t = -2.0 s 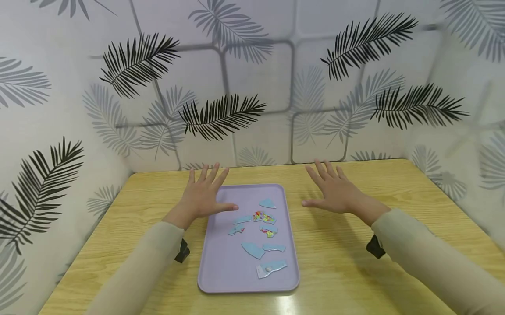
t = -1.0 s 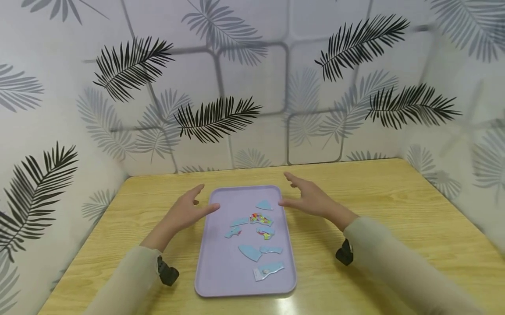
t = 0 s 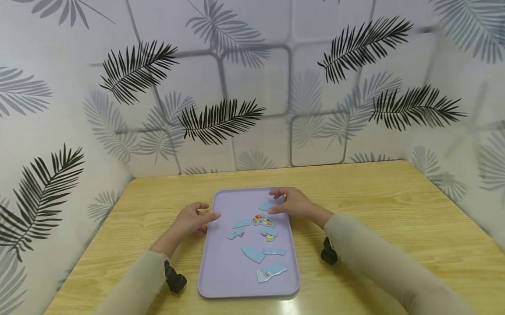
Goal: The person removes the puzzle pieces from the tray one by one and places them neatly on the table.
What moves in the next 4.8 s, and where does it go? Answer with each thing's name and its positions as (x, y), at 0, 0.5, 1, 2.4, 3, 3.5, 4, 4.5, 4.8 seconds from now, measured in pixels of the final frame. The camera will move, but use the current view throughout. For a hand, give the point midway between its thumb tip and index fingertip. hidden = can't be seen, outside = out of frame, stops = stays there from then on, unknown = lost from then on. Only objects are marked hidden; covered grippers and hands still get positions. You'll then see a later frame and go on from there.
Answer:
light blue triangular puzzle piece: (267, 207) (267, 207) (267, 206) (267, 207) (267, 207) (268, 207) (274, 203) (280, 195) (286, 190)
right hand: (269, 199) (267, 201) (268, 203) (269, 203) (268, 203) (271, 200) (274, 195) (280, 187) (286, 183)

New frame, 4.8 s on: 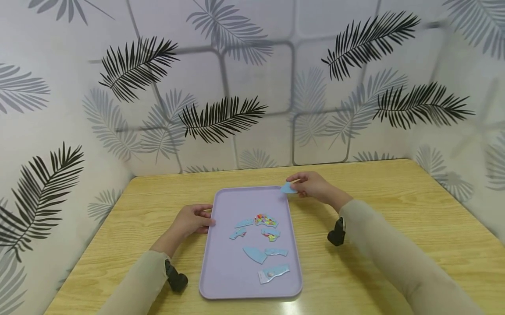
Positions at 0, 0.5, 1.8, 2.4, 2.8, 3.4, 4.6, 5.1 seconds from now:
light blue triangular puzzle piece: (288, 189) (296, 183) (299, 178) stops
right hand: (288, 182) (296, 178) (299, 173) (300, 173) (301, 173) (303, 173) (285, 188) (276, 197)

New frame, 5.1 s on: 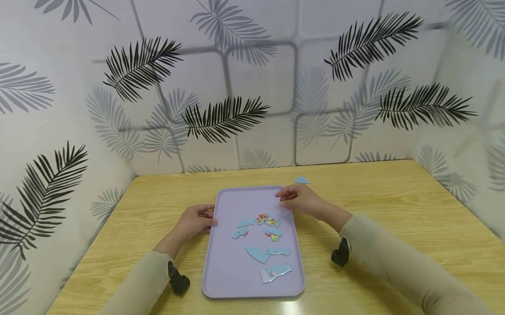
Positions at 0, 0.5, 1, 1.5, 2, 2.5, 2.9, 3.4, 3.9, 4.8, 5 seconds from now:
multicolored patterned puzzle piece: (268, 220) (268, 220) (268, 218) (268, 219) (267, 219) (268, 220) (268, 218) (272, 210) (284, 196) (304, 190) (305, 190)
right hand: (279, 197) (271, 209) (268, 213) (267, 215) (267, 216) (267, 216) (267, 215) (272, 206) (284, 194) (302, 189) (304, 188)

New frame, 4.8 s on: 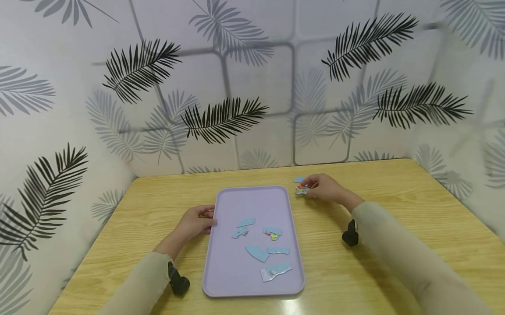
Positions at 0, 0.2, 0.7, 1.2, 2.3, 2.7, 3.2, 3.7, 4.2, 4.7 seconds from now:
right hand: (301, 188) (303, 187) (302, 187) (301, 186) (301, 187) (302, 185) (299, 184) (289, 195) (276, 209) (270, 224)

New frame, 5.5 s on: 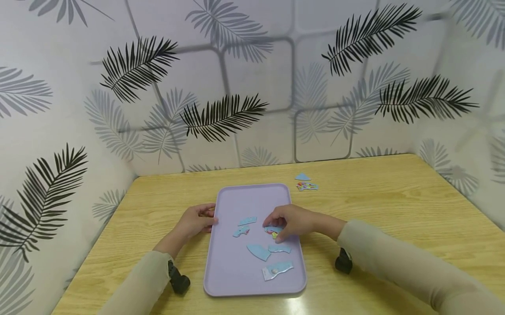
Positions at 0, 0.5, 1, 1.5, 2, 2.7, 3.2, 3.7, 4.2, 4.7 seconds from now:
blue puzzle piece with yellow patch: (274, 231) (273, 231) (273, 231) (273, 229) (282, 217) (303, 198) (311, 195) stops
right hand: (271, 228) (271, 229) (270, 229) (270, 226) (277, 214) (296, 195) (303, 192) stops

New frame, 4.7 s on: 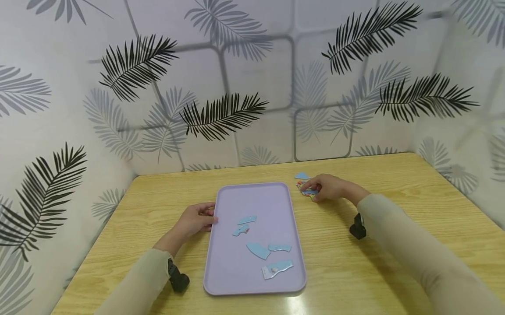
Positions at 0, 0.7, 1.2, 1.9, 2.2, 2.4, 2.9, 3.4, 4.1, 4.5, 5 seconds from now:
right hand: (304, 192) (305, 192) (303, 189) (277, 197) (266, 203) (259, 206) (251, 211) (249, 215) (249, 216) (250, 215) (254, 212)

